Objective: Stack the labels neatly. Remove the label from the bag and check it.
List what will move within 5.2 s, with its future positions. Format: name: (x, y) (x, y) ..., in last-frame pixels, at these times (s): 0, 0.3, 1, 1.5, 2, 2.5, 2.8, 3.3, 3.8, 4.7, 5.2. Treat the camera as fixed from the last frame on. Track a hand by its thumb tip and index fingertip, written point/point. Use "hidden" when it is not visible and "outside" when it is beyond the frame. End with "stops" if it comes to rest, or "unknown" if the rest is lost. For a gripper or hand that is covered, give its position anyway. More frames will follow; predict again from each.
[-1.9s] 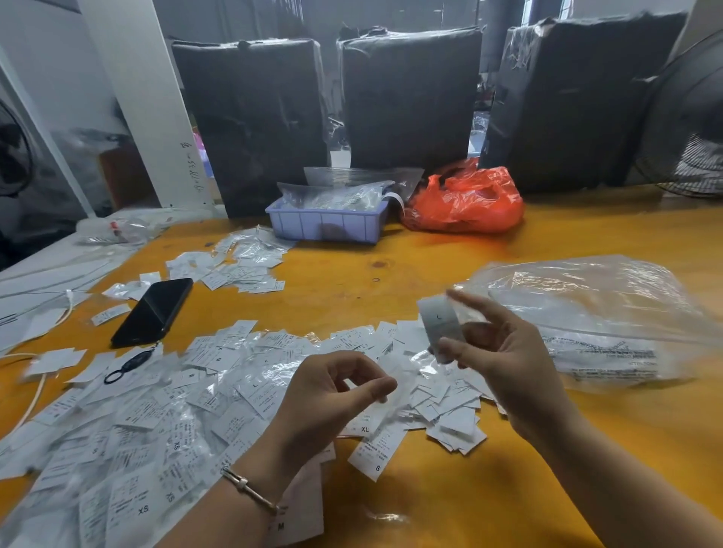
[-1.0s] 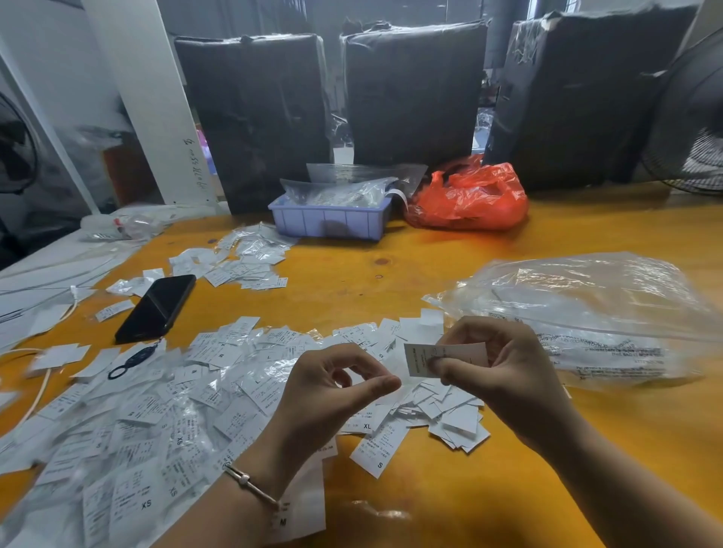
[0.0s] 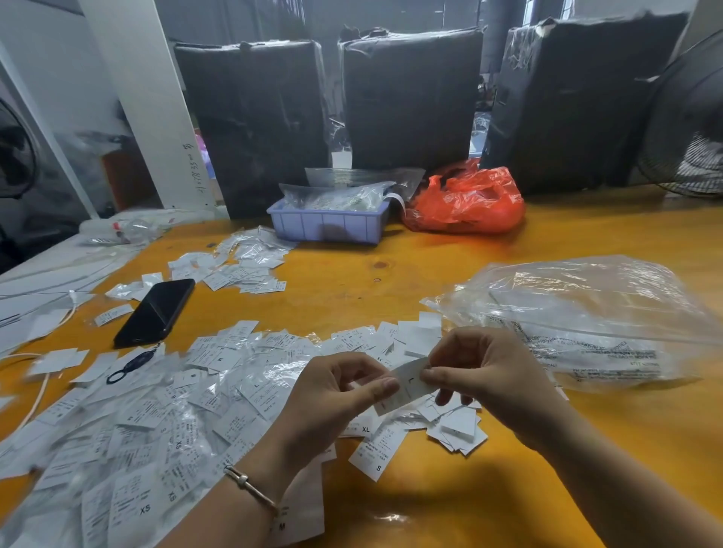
white printed size label: (403, 386) (385, 391) (385, 393) (381, 403) (523, 319) hidden hidden hidden hidden hidden hidden
small clear plastic sleeve: (378, 404) (377, 400) (381, 399) (381, 405) (523, 319) hidden hidden hidden hidden hidden hidden
small clear plastic sleeve: hidden hidden hidden hidden hidden hidden hidden hidden (399, 377) (388, 390) (383, 396)
left hand: (398, 382)/(395, 386) (398, 382)/(395, 385) (397, 382)/(394, 384) (401, 388)/(401, 389) (298, 356)/(308, 373) (293, 369)/(311, 360) (322, 367)/(340, 364) (333, 371)/(353, 371) (391, 376)/(384, 342) (381, 388)/(382, 390) (381, 378)/(370, 383)
right hand: (423, 375)/(432, 372) (407, 380)/(414, 379) (407, 379)/(408, 382) (401, 388)/(403, 386) (531, 322)/(528, 310) (543, 326)/(544, 332) (542, 326)/(530, 320) (544, 317)/(548, 316) (420, 381)/(423, 366) (451, 386)/(451, 381) (465, 413)/(470, 416)

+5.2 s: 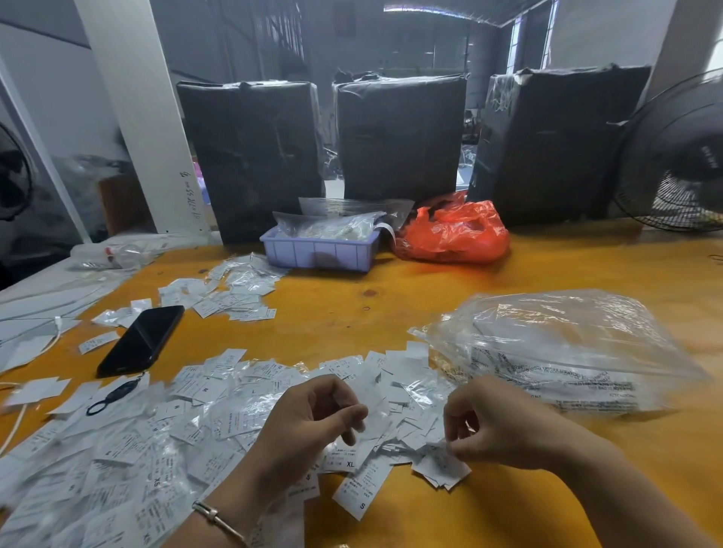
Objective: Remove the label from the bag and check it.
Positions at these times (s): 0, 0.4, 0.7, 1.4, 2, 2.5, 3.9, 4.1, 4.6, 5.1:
white printed size label: (448, 454) (425, 401) (420, 398) (413, 386) (427, 376) (413, 392) (391, 407) (385, 422) (395, 406) (410, 381)
small clear plastic sleeve: (367, 429) (371, 427) (374, 432) (372, 430) (377, 436) (378, 441) (379, 433) (378, 437) (381, 419) (384, 433)
left hand: (366, 411)/(355, 415) (368, 426)/(370, 406) (375, 433)/(363, 427) (372, 422)/(373, 411) (374, 420)/(373, 421) (383, 430)/(375, 424) (373, 425)/(378, 421) (380, 433)/(380, 428) (379, 417)/(371, 392) (378, 428)/(378, 430)
right hand: (449, 447)/(454, 450) (433, 404)/(445, 388) (425, 411)/(421, 382) (418, 402)/(418, 371) (417, 394)/(420, 364) (413, 395)/(411, 350) (407, 398)/(403, 377) (399, 414)/(390, 398) (379, 425)/(384, 410) (417, 379)/(405, 371)

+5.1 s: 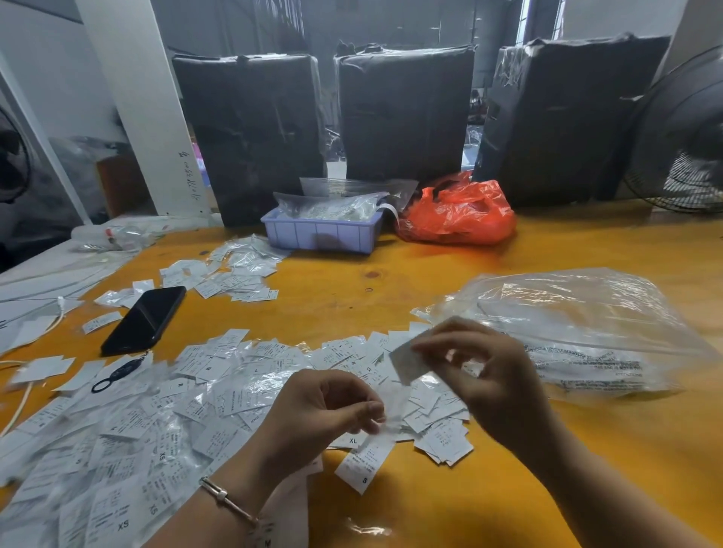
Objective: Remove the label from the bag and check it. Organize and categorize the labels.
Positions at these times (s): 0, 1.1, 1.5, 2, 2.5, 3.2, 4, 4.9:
white printed size label: (413, 359) (409, 390) (408, 394) (428, 341) (410, 414) (405, 364) (407, 394) (411, 401)
small clear plastic sleeve: (386, 410) (386, 418) (391, 422) stops
right hand: (420, 357)/(408, 349) (418, 376)/(413, 369) (425, 375)/(418, 376) (447, 344)/(445, 312) (397, 390)/(400, 396) (423, 356)/(421, 311) (424, 374)/(416, 372) (428, 385)/(418, 384)

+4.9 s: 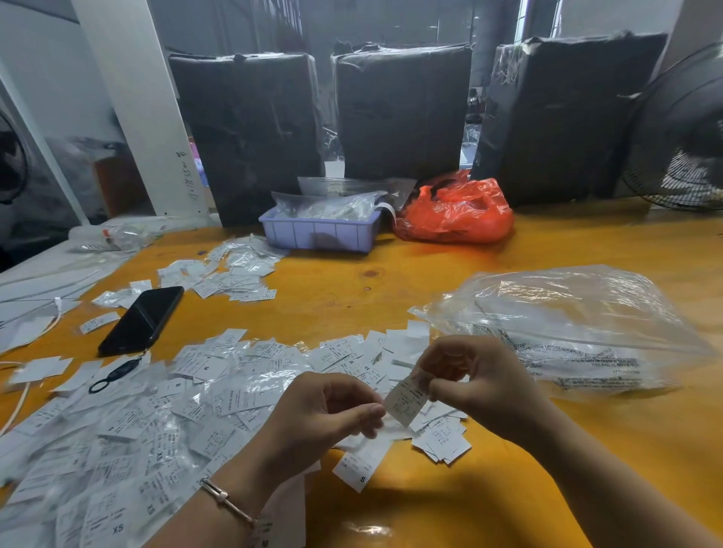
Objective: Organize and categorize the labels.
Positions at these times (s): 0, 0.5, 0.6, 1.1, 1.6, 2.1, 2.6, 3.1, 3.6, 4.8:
white printed size label: (408, 399) (406, 392) (398, 414) (422, 349) (399, 371) (403, 365) (399, 390) (407, 394) (394, 403) hidden
small clear plastic sleeve: (386, 421) (377, 403) (379, 404) (384, 416) (384, 417) (384, 415) (382, 422) (388, 420) (385, 418) hidden
left hand: (384, 408)/(387, 405) (370, 387)/(375, 382) (372, 388)/(377, 382) (384, 410)/(380, 408) (384, 410)/(380, 406) (384, 408)/(380, 405) (385, 413)/(381, 415) (382, 405)/(382, 413) (385, 408)/(383, 416) (311, 364)/(326, 378)
right hand: (425, 383)/(415, 382) (404, 377)/(397, 377) (384, 399)/(390, 399) (433, 343)/(424, 323) (415, 365)/(410, 324) (417, 363)/(415, 322) (414, 377)/(403, 364) (428, 380)/(422, 381) (405, 384)/(404, 368) (539, 339)/(528, 318)

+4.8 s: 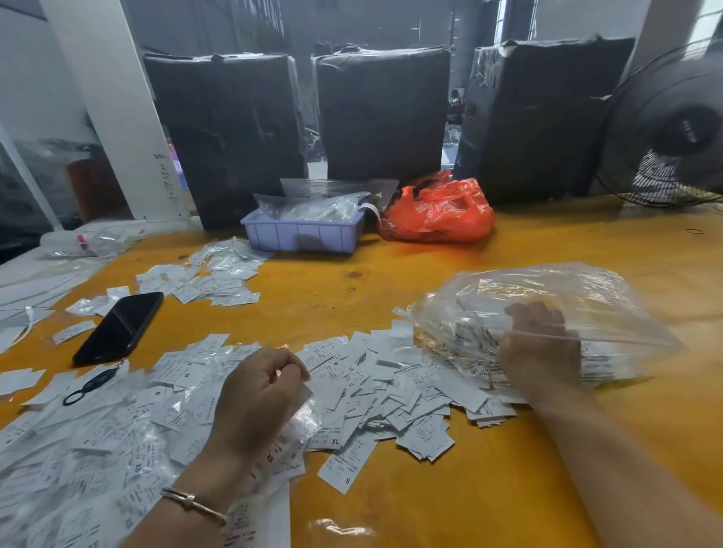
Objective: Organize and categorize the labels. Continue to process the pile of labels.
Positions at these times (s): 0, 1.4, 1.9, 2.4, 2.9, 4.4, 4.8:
small clear plastic sleeve: hidden hidden hidden (351, 389) (353, 402) (352, 402) (361, 403)
left hand: (294, 368)/(309, 381) (328, 401)/(350, 394) (367, 403)/(368, 367) (352, 404)/(347, 372) (354, 391)/(351, 393) (346, 389)/(357, 381) (362, 408)/(362, 376)
right hand: (518, 335)/(508, 314) (454, 343)/(459, 349) (378, 406)/(366, 393) (436, 406)/(457, 379) (466, 395)/(468, 392) (419, 368)/(420, 348) (412, 361)/(409, 348)

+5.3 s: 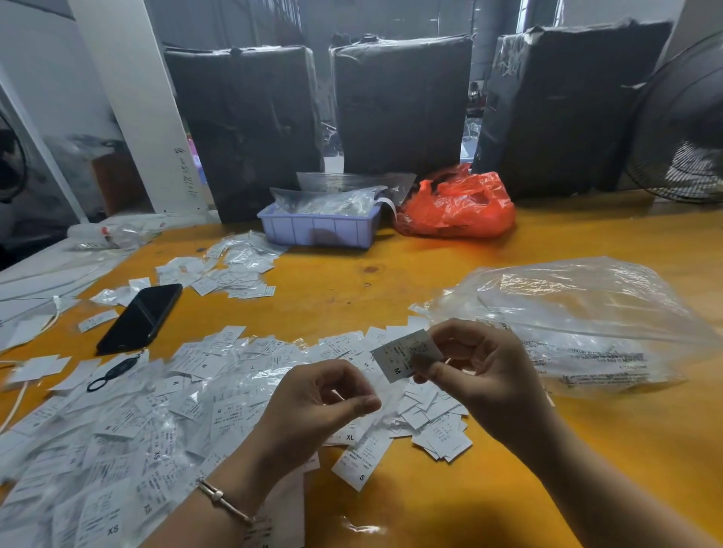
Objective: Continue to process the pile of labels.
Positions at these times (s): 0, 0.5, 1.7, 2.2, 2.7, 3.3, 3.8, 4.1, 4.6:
white printed size label: (407, 355) (404, 356) (433, 349) (395, 379) (404, 367) (401, 397) (394, 395) (390, 390) (374, 421)
small clear plastic sleeve: (378, 401) (378, 403) (377, 397) (383, 415) (382, 417) (384, 419) (385, 418) (379, 413) (374, 422)
right hand: (416, 363)/(413, 353) (415, 365)/(414, 354) (444, 346)/(420, 317) (386, 400)/(393, 404) (413, 371)/(404, 326) (419, 387)/(417, 394) (409, 383)/(402, 376) (408, 379)/(401, 369) (388, 401)/(381, 398)

